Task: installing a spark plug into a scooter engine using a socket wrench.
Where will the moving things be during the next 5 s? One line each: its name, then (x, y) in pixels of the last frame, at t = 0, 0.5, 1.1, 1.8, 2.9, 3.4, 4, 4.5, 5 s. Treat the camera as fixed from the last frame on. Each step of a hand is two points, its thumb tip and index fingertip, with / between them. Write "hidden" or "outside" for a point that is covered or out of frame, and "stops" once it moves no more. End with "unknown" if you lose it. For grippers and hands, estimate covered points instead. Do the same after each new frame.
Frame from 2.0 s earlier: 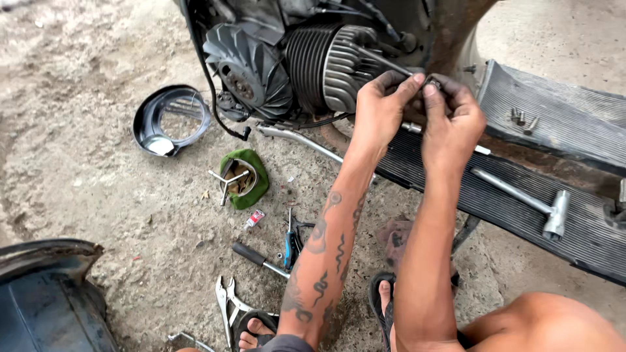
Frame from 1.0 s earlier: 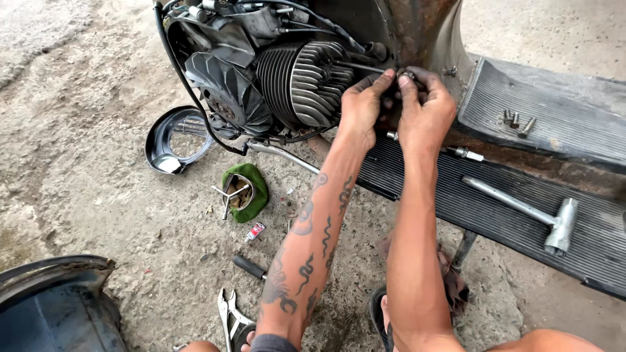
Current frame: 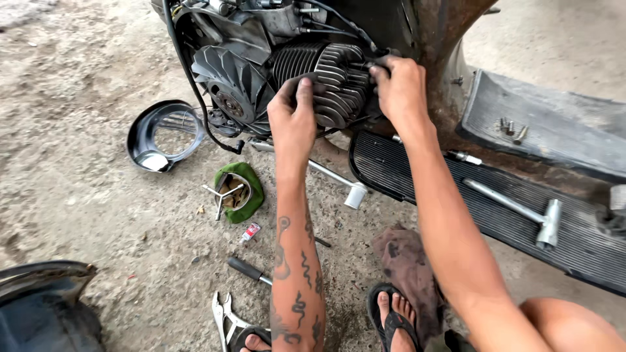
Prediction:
ratchet wrench with black and red grip: (256, 274) (256, 274) (256, 274) (256, 274) (256, 274) (256, 274) (256, 274) (256, 274) (257, 288)
chrome socket with dark adapter: hidden hidden hidden (287, 290) (287, 290) (287, 290) (287, 290) (271, 302) (255, 313)
left hand: (316, 83)/(326, 80) (306, 81)/(316, 74) (311, 85)/(317, 77) (329, 102)/(327, 86) (329, 102)/(326, 86) (330, 102)/(327, 85) (302, 180)/(303, 169) (272, 300)/(274, 296) (285, 325)/(281, 314)
right hand: (374, 68)/(371, 66) (361, 66)/(360, 59) (363, 68)/(360, 66) (354, 69)/(358, 63) (357, 68)/(358, 61) (360, 68)/(360, 60) (399, 134)/(402, 152) (292, 299)/(297, 305) (286, 319)/(297, 304)

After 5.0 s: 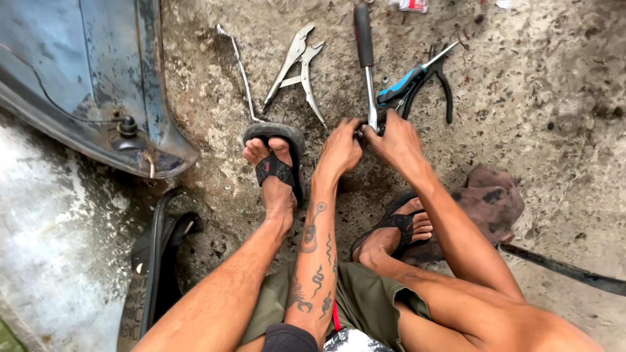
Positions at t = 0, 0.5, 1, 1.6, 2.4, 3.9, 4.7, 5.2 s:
ratchet wrench with black and red grip: (369, 70) (408, 138) (418, 162) (454, 171) (466, 176) hidden hidden hidden
chrome socket with dark adapter: (500, 148) (458, 132) (493, 132) (523, 144) (517, 116) hidden hidden hidden
left hand: (359, 135)/(360, 120) (427, 94)/(429, 106) (458, 108)/(440, 130) (503, 128)/(489, 137) (476, 93)/(478, 110) outside outside outside
right hand: (363, 131)/(382, 129) (451, 151)/(438, 111) (481, 150)/(475, 128) (515, 160)/(519, 139) (521, 171)/(520, 146) outside unknown

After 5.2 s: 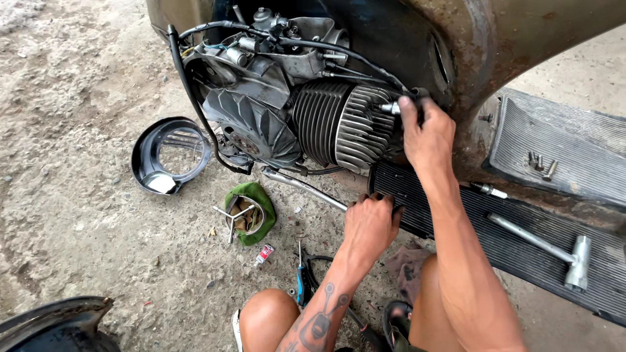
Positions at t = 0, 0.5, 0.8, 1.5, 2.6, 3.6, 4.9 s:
right hand: (407, 100)/(408, 116) (404, 104)/(408, 121) (403, 99)/(406, 131) (402, 108)/(412, 133) (392, 112)/(406, 125) (395, 106)/(405, 117) (402, 102)/(405, 136)

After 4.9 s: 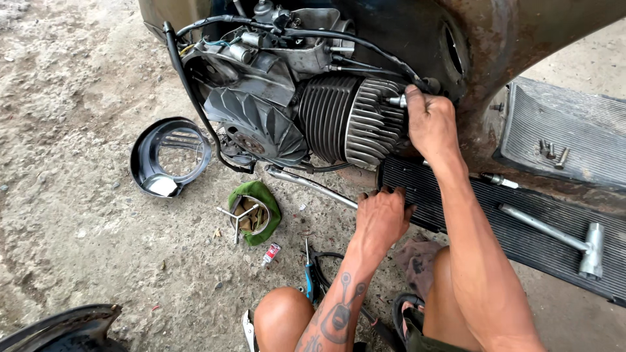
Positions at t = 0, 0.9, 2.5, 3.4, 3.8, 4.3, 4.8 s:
ratchet wrench with black and red grip: hidden hidden hidden (440, 180) (429, 164) (426, 164) (429, 170)
chrome socket with dark adapter: (400, 101) (403, 101) hidden (416, 100) stops
left hand: (414, 210)/(401, 196) (414, 207)/(401, 194) (333, 237)/(338, 229) (432, 190)/(423, 204) (428, 193)/(415, 212) (428, 198)/(417, 210) (430, 209)/(418, 228)
right hand: (412, 91)/(414, 126) (409, 94)/(417, 108) (336, 307)/(341, 311) (476, 105)/(438, 135) (453, 96)/(425, 125) (445, 96)/(426, 122) (448, 94)/(427, 125)

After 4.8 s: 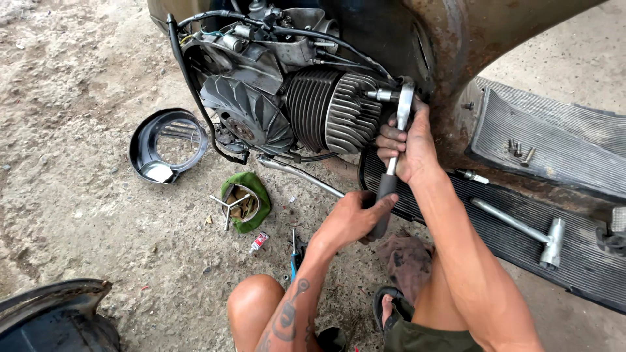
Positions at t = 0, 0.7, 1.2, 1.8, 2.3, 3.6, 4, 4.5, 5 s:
ratchet wrench with black and red grip: (393, 161) (384, 156) (377, 159) (369, 91) (383, 155) (395, 41) (383, 157) (365, 108) (377, 49)
chrome socket with dark adapter: (383, 95) (381, 95) (376, 94) (387, 92) (397, 90) stops
left hand: (391, 197)/(381, 215) (373, 222)/(379, 181) (361, 223)/(367, 174) (398, 92)/(368, 66) (379, 212)/(368, 184) outside (302, 207)/(334, 232) (303, 66)/(332, 117) outside/(339, 12)
right hand: (412, 93)/(393, 121) (414, 95)/(386, 116) (408, 92)/(384, 117) (412, 104)/(411, 76) (405, 123)/(412, 71) (391, 102)/(408, 85) (404, 125)/(415, 77) (391, 110)/(415, 84) (389, 103)/(408, 92)

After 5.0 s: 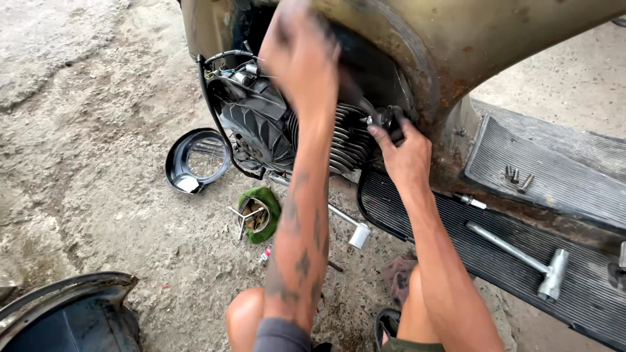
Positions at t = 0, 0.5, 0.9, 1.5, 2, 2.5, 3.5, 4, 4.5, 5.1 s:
ratchet wrench with black and red grip: (348, 86) (355, 170) (363, 76) (344, 105) (363, 87) (355, 168) (373, 94) (364, 182) (364, 89) (361, 175)
left hand: (289, 22)/(300, 63) (291, 207)/(314, 229) (304, 9)/(328, 36) (290, 63)/(308, 91) (351, 2)/(347, 54) (328, 202)/(341, 230) (355, 0)/(358, 46) (325, 209)/(344, 213) (313, 55)/(337, 75) (321, 219)/(338, 236)
right hand: (369, 129)/(391, 119) (376, 150)/(392, 106) (369, 124)/(389, 124) (369, 131)/(391, 112) (371, 128)/(390, 116) (374, 144)/(391, 109) (370, 125)/(393, 123) (381, 151)/(390, 111) (368, 128)/(389, 125) (372, 150)/(394, 106)

